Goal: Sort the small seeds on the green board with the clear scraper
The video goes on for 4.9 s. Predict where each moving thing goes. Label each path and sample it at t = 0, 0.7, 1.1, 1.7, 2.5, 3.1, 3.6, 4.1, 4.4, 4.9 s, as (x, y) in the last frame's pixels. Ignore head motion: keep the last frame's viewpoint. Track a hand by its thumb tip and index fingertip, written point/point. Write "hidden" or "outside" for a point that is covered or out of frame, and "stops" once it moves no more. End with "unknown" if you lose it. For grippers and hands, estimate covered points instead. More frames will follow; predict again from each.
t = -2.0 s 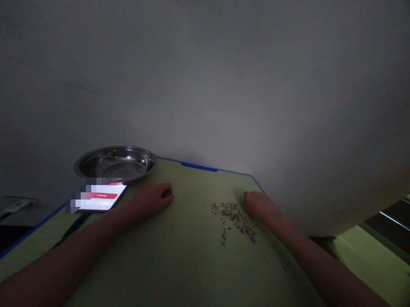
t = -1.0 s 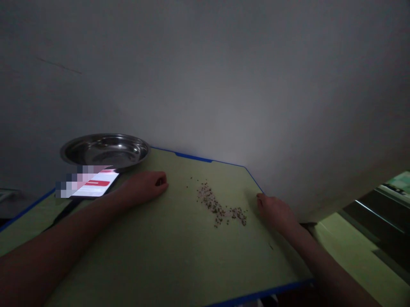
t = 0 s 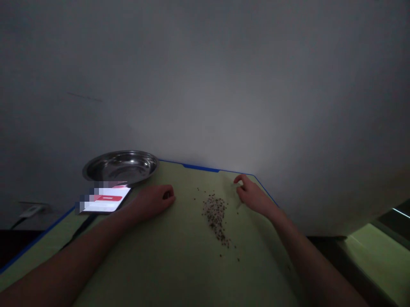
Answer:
clear plastic scraper: (236, 193) (269, 203) (241, 214) (262, 243) (227, 229) (227, 233) (225, 211) (237, 211) (224, 194) (197, 189)
right hand: (239, 189)/(235, 184) (273, 198)/(268, 198) (245, 207)/(241, 206) (258, 236)/(255, 239) (230, 220)/(225, 220) (229, 226)/(226, 230) (229, 204)/(230, 208) (239, 204)/(237, 200) (225, 191)/(224, 190) (200, 183)/(199, 183)

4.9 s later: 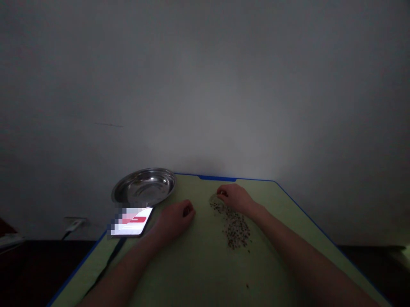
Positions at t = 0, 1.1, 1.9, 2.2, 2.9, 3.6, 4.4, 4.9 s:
clear plastic scraper: (217, 202) (173, 242) (233, 203) (213, 224) (198, 275) (228, 267) (273, 269) (295, 290)
pile of small seeds: (236, 228) (234, 230) (234, 230) (214, 235) (236, 237) (225, 260) (238, 249) (238, 249)
left hand: (192, 212)/(191, 215) (182, 191)/(184, 199) (188, 196)/(186, 205) (188, 197)/(186, 206) (190, 198)/(189, 207) (192, 200)/(191, 209) (194, 203)/(193, 211) (193, 203)/(188, 215)
right hand: (219, 195)/(218, 195) (183, 237)/(179, 242) (236, 198)/(231, 196) (221, 224)/(216, 226) (205, 278)/(198, 288) (240, 267)/(232, 273) (269, 258)/(258, 247) (287, 278)/(275, 265)

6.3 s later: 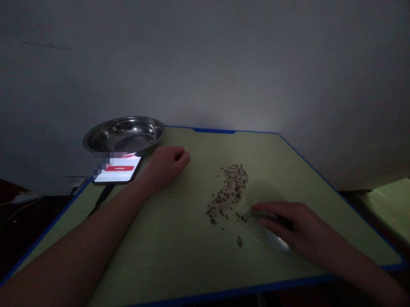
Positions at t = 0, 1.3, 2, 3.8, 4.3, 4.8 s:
clear plastic scraper: (261, 229) (236, 219) (233, 216) (233, 214) stops
left hand: (187, 156)/(180, 167) (189, 162)/(184, 169) (185, 181)/(179, 184) unknown
right hand: (260, 221)/(249, 211) (240, 214)/(227, 205) (240, 213)/(229, 204) (240, 210)/(231, 203) (241, 210)/(231, 201) (241, 210)/(236, 204)

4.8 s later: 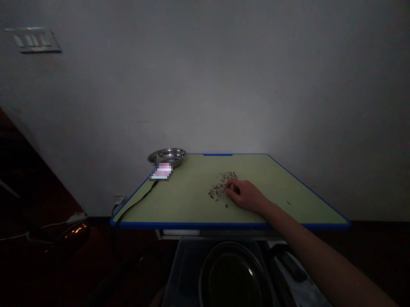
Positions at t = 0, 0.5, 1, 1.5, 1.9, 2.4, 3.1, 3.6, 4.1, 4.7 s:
clear plastic scraper: (225, 194) (226, 195) (225, 196) (223, 197) (222, 199) (226, 210) (232, 216) (235, 208) (234, 207) (217, 194)
right hand: (228, 191)/(226, 190) (228, 191)/(227, 190) (224, 191)/(227, 188) (220, 195)/(224, 191) (220, 196)/(223, 191) (225, 207)/(228, 202) (229, 212)/(235, 214) (234, 202)/(242, 207) (234, 200)/(242, 207) (217, 188)/(223, 195)

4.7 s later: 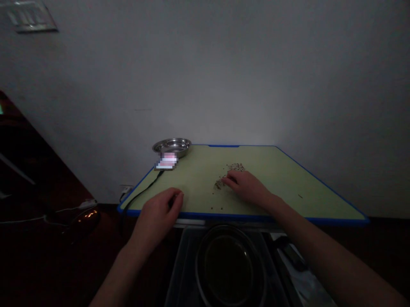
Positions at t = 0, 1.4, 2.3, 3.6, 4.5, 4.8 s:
clear plastic scraper: (223, 184) (219, 203) (251, 166) (247, 189) (239, 197) (229, 196)
left hand: (180, 197)/(182, 200) (197, 189)/(197, 180) (199, 189)/(197, 183) (200, 186)/(194, 180) stops
right hand: (223, 179)/(229, 185) (216, 194)/(225, 198) (257, 162)/(257, 167) (249, 179)/(251, 184) (241, 188)/(245, 193) (231, 186)/(236, 189)

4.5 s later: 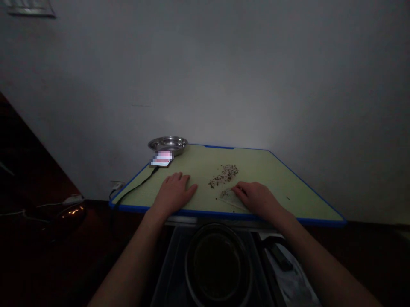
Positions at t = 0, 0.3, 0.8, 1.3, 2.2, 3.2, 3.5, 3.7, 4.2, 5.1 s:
clear plastic scraper: (231, 197) (222, 196) (222, 204) (240, 186) (235, 194) (233, 196) (235, 195) (233, 199) (221, 203) (239, 198)
right hand: (233, 188)/(238, 194) (224, 187)/(229, 190) (221, 194)/(228, 199) (241, 178)/(243, 185) (235, 185)/(237, 191) (237, 189)/(239, 196) (240, 188)/(243, 196) (237, 191)/(240, 199) (224, 192)/(230, 200) (241, 190)/(248, 199)

